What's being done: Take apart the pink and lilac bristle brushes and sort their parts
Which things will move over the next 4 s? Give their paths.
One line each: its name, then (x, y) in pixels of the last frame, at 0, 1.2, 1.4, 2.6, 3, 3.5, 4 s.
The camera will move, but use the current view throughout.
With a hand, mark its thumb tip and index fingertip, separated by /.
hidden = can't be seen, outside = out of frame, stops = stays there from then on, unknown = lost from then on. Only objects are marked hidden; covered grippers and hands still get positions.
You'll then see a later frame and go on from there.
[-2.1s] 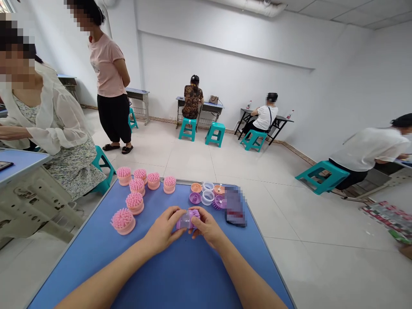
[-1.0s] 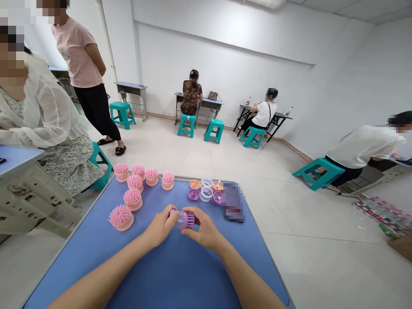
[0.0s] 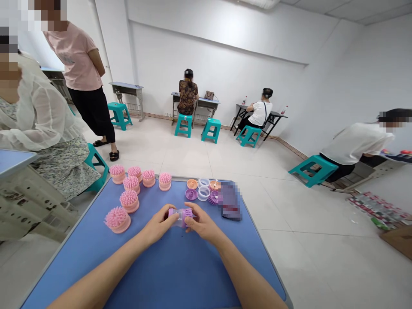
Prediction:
lilac bristle brush head: (188, 215) (189, 225) (194, 217) (213, 211) (214, 210) (217, 208) (217, 208)
clear plastic brush cylinder: (180, 217) (180, 223) (177, 217) (178, 217) (181, 217) (190, 224) (190, 222)
lilac brush cap: (173, 215) (172, 217) (170, 213) (171, 214) (174, 216) (181, 224) (181, 222)
left hand: (178, 213)/(178, 212) (179, 214)/(177, 219) (177, 210)/(176, 215) (179, 212)/(177, 215) (182, 221)/(180, 211) (184, 232)/(187, 214) (186, 232)/(188, 211)
right hand: (184, 219)/(183, 205) (186, 229)/(176, 212) (192, 222)/(188, 212) (219, 216)/(220, 218) (217, 206)/(222, 211) (186, 221)/(182, 214) (187, 226)/(183, 215)

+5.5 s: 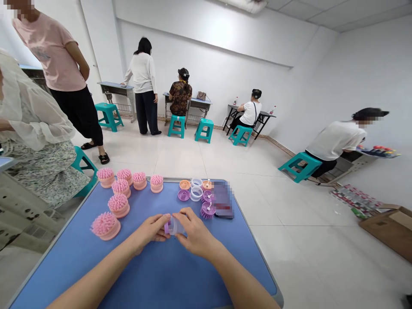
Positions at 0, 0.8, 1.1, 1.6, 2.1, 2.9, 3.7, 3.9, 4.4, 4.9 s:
clear plastic brush cylinder: (174, 226) (183, 210) (187, 209) (192, 206) stops
lilac brush cap: (167, 227) (168, 217) (169, 215) (167, 213) (170, 216) (171, 217) (180, 212) (180, 208) stops
left hand: (172, 213)/(173, 224) (166, 207)/(172, 213) (170, 211)/(174, 209) (170, 212)/(171, 206) (175, 220)/(172, 208) (175, 224)/(172, 209) (176, 228)/(178, 209) (173, 222)/(173, 206) (172, 220)/(172, 206) (170, 219)/(171, 206)
right hand: (179, 234)/(170, 216) (182, 218)/(182, 221) (186, 214)/(186, 220) (193, 211)/(190, 215) (197, 210)/(194, 214) (179, 223)/(175, 226) (182, 223)/(179, 227) (181, 225)/(177, 223) (182, 224)/(180, 219) (181, 224)/(179, 219)

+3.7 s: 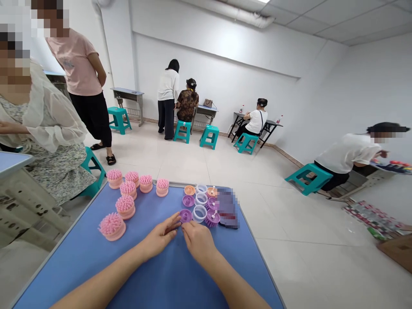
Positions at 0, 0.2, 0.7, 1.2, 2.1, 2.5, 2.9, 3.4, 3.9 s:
pink bristle brush head: (162, 186) (162, 186) (162, 186) (162, 186) (161, 188) (161, 187) (169, 210) (179, 225) (187, 228)
clear plastic brush cylinder: hidden hidden hidden hidden hidden hidden hidden (168, 229) (177, 228)
left hand: (181, 233)/(183, 213) (178, 227)/(178, 210) (177, 224)/(177, 210) (175, 223)/(176, 210) (165, 195)/(154, 188) (165, 191)/(156, 184) (171, 217)/(164, 206) (170, 235)/(176, 218) (171, 235)/(177, 219)
right hand: (186, 228)/(183, 232) (185, 231)/(182, 228) (186, 229)/(184, 224) (186, 229)/(184, 224) (179, 248)/(172, 245) (179, 249)/(173, 245) (180, 240)/(176, 243) (188, 218)/(183, 213) (188, 217)/(181, 217)

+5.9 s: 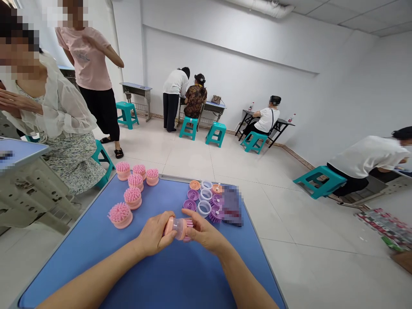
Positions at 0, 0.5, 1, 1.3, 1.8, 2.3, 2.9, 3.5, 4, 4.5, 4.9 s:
pink bristle brush head: (187, 229) (187, 229) (193, 225) (197, 218) (221, 225) (222, 229) stops
clear plastic brush cylinder: (178, 228) (178, 226) (172, 216) (173, 214) (175, 214) (179, 215) (183, 221) (191, 231) (189, 233) (189, 231) (188, 235)
peach brush cap: (169, 227) (170, 224) (164, 213) (164, 212) (167, 213) (171, 215) (174, 220) (182, 231) (180, 232) stops
left hand: (174, 229)/(175, 222) (176, 226)/(175, 221) (168, 208)/(170, 214) (168, 207)/(170, 214) (174, 212)/(174, 210) (177, 215)/(176, 210) (180, 225)/(180, 214) (184, 241)/(189, 221) (185, 239)/(189, 223) (184, 244)/(187, 221) (184, 229)/(186, 230)
right hand: (185, 230)/(180, 212) (184, 225)/(178, 221) (190, 234)/(184, 214) (197, 225)/(199, 214) (221, 232)/(223, 228) (221, 236)/(223, 228) (230, 237)/(231, 239) (187, 232)/(187, 220) (188, 243)/(184, 230) (188, 241)/(189, 217) (191, 244)/(184, 233)

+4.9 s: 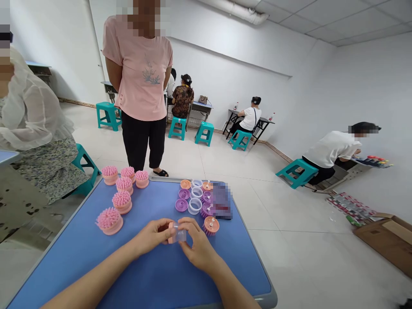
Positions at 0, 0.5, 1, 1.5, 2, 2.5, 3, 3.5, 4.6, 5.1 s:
clear plastic brush cylinder: (180, 233) (184, 230) (184, 227) (195, 225) (194, 222) (194, 226) (196, 219) stops
peach brush cap: (171, 232) (169, 231) (170, 227) (172, 230) (172, 230) (172, 231) (172, 231) (175, 232) (178, 226) (179, 225)
left hand: (177, 228)/(178, 230) (173, 219)/(177, 225) (170, 218)/(175, 220) (172, 221)/(177, 222) (173, 221)/(177, 222) (174, 223)/(177, 222) (175, 224)/(178, 222) (177, 242)/(176, 227) (143, 231)/(146, 218) (115, 232)/(92, 215)
right hand: (184, 243)/(176, 232) (185, 240)/(179, 225) (183, 236)/(183, 226) (195, 233)/(191, 236) (195, 232)/(190, 227) (196, 232)/(190, 233) (195, 234)/(193, 220) (183, 246)/(177, 237) (189, 238)/(183, 229) (189, 241)/(184, 233)

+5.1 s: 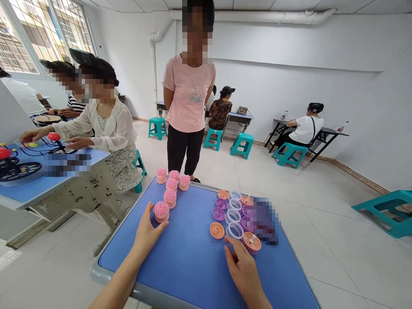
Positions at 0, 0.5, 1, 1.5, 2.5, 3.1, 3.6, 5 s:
pink bristle brush head: (161, 209) (158, 209) (196, 206) (207, 227) (209, 231) (212, 227) (212, 228) (206, 194)
clear brush body with peach cap: (161, 218) (157, 217) (191, 213) (195, 226) (198, 225) (199, 223) (200, 223) (190, 207)
left hand: (166, 219)/(151, 201) (166, 213)/(155, 204) (197, 215)/(195, 199) (199, 233)/(202, 221) (200, 216)/(197, 227) (202, 223)/(200, 223) (203, 225)/(202, 222) (195, 212)/(190, 205)
right hand: (228, 247)/(223, 238) (225, 250)/(218, 246) (218, 237)/(211, 235) (205, 236)/(212, 213) (206, 240)/(205, 224) (205, 241)/(210, 214) (207, 234)/(207, 215) (206, 194)/(208, 195)

